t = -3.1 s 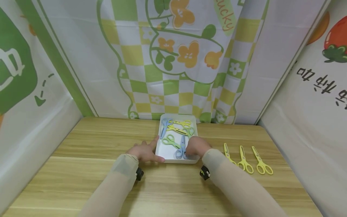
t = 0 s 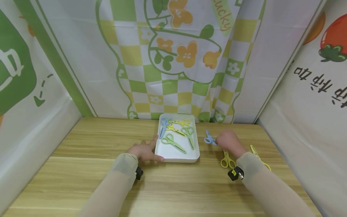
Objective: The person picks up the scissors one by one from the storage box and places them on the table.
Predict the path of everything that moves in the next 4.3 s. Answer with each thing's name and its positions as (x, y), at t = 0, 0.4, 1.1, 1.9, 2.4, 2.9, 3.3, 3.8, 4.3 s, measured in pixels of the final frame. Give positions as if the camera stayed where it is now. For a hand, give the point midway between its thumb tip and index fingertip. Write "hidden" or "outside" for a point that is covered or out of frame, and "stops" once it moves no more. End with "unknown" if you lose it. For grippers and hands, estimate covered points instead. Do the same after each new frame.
blue scissors: hidden (211, 148) (211, 152) (211, 155) (211, 156) (212, 160) stops

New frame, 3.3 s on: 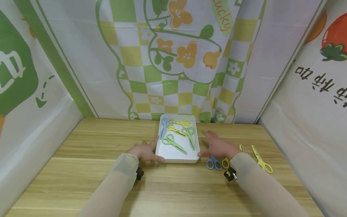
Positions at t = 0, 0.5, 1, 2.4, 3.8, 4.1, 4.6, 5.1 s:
left hand: (157, 146) (157, 146) (157, 146) (157, 146) (166, 147) (162, 144) stops

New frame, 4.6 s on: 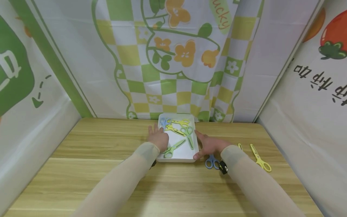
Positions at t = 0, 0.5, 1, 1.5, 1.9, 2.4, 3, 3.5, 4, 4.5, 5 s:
green scissors: (173, 148) (173, 149) (174, 147) (176, 149) (181, 166) (182, 189) (189, 190) (199, 180) (203, 173) stops
left hand: (160, 144) (160, 144) (160, 145) (159, 152) (164, 166) (164, 186) (181, 199) (193, 188) (196, 179) (197, 181) (187, 151)

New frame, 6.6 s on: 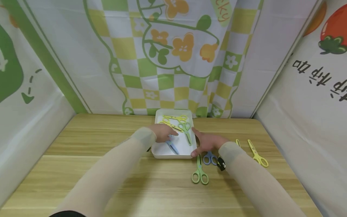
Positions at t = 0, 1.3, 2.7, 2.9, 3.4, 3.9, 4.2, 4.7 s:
blue scissors: (170, 145) (168, 144) (171, 142) (173, 137) (171, 139) (177, 156) (178, 173) (176, 181)
left hand: (169, 135) (161, 137) (160, 139) (159, 137) (156, 142) (162, 159) (162, 175) (165, 180)

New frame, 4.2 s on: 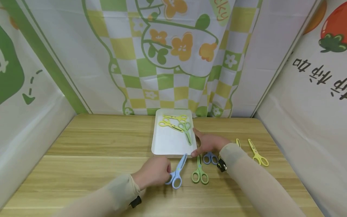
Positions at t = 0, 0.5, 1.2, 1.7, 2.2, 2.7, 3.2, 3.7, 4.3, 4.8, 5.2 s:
blue scissors: (177, 172) (176, 180) (182, 180) stops
yellow scissors: (170, 125) (170, 125) (170, 125) (170, 125) (170, 125) (171, 129) (170, 135) (170, 138) (169, 139) (170, 138) (166, 136)
left hand: (162, 175) (165, 180) (176, 184) (174, 139) (162, 127) (165, 132) (160, 131) (156, 135) (157, 136) (157, 138) (152, 141)

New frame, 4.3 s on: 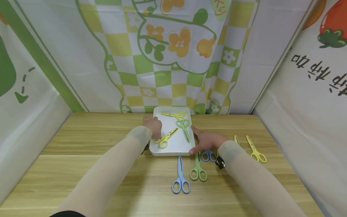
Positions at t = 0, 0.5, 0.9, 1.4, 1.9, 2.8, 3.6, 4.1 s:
yellow scissors: (167, 137) (168, 136) (164, 134) (151, 137) (138, 149) (139, 160) (156, 178) (165, 177)
left hand: (154, 135) (154, 136) (150, 139) (137, 144) (125, 152) (135, 161) (152, 180) (161, 177)

